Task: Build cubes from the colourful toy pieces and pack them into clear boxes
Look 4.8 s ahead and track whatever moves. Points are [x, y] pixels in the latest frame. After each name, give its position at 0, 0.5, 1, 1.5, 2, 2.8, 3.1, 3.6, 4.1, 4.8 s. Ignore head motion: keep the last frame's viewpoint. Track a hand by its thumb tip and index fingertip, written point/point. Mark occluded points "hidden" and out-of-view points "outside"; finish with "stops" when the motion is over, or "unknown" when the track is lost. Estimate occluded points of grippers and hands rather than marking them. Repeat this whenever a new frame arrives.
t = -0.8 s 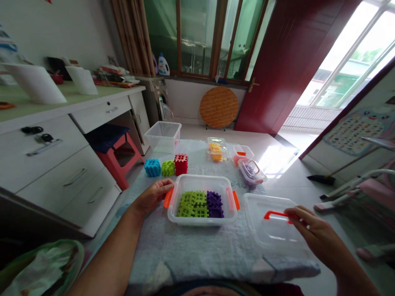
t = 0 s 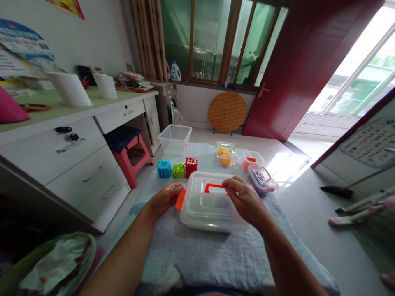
clear box with orange latches: [214, 207] [214, 207] [212, 208] [214, 207] [214, 207] [216, 207] [217, 212] [228, 205] [229, 155] [208, 143]
clear lid with orange handle: [216, 198] [212, 201] [213, 201] [215, 200] [215, 200] [217, 200] [218, 205] [229, 198] [230, 146] [208, 136]
left hand: [185, 188]/[184, 193] [184, 189]/[186, 190] [189, 194]/[190, 194] [193, 194]/[190, 201] [190, 195]/[188, 191] [187, 193]/[187, 191] [189, 195]/[189, 190] [190, 176]/[193, 179] [195, 189]/[197, 190] [187, 182]/[187, 183]
right hand: [228, 188]/[222, 189] [224, 195]/[216, 193] [244, 208]/[249, 194] [240, 213]/[247, 196] [239, 213]/[242, 194] [246, 188]/[242, 187] [240, 191]/[242, 195] [253, 204]/[253, 207] [249, 157]/[248, 160] [217, 146]/[219, 147]

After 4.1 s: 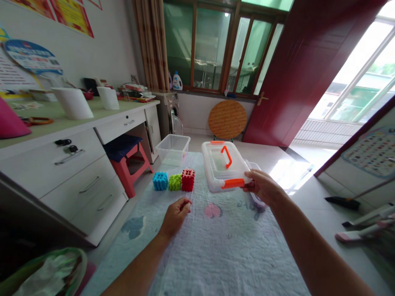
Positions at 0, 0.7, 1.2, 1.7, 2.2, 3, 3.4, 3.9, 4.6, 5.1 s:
clear box with orange latches: [223, 170] [205, 155] [201, 158] stops
clear lid with orange handle: [224, 162] [205, 148] [201, 152] stops
large clear plastic box: [173, 150] [173, 150] [173, 150] [173, 150] [173, 150] [173, 150] [173, 150] [172, 150] [211, 158] [225, 217]
left hand: [190, 204]/[192, 205] [182, 196]/[183, 197] [181, 197]/[183, 197] stops
right hand: [244, 173]/[243, 175] [214, 158]/[216, 159] [210, 160]/[211, 161] [215, 159]/[214, 157] [203, 153]/[201, 150] [197, 148]/[197, 144] [182, 153]/[180, 148] [179, 153]/[178, 153] [248, 166]/[244, 171] [255, 207]/[254, 210]

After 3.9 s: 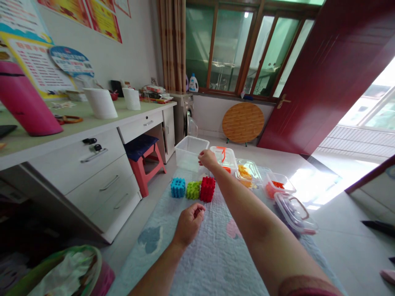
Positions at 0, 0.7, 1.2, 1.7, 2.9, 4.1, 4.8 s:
large clear plastic box: [192, 155] [244, 169] [258, 243] [248, 233] [245, 235] [240, 240] [242, 248]
left hand: [204, 211]/[206, 212] [204, 213]/[206, 212] [205, 212]/[206, 212] [215, 226]/[219, 215] [196, 205]/[194, 202] [207, 206]/[212, 201] [201, 197]/[205, 194]
right hand: [199, 158]/[198, 158] [297, 187]/[289, 192] [300, 239]/[299, 241] [288, 224]/[277, 208] [272, 231]/[260, 219] [280, 222]/[267, 209] [279, 218]/[269, 210]

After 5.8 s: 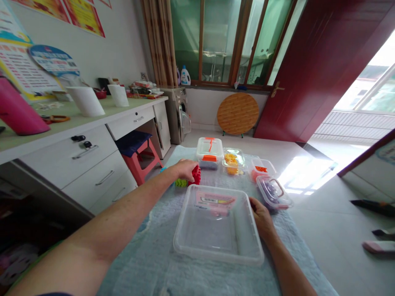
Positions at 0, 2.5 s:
red toy cube: [195, 174] [231, 221]
left hand: [192, 182]/[196, 173] [226, 233]/[234, 216]

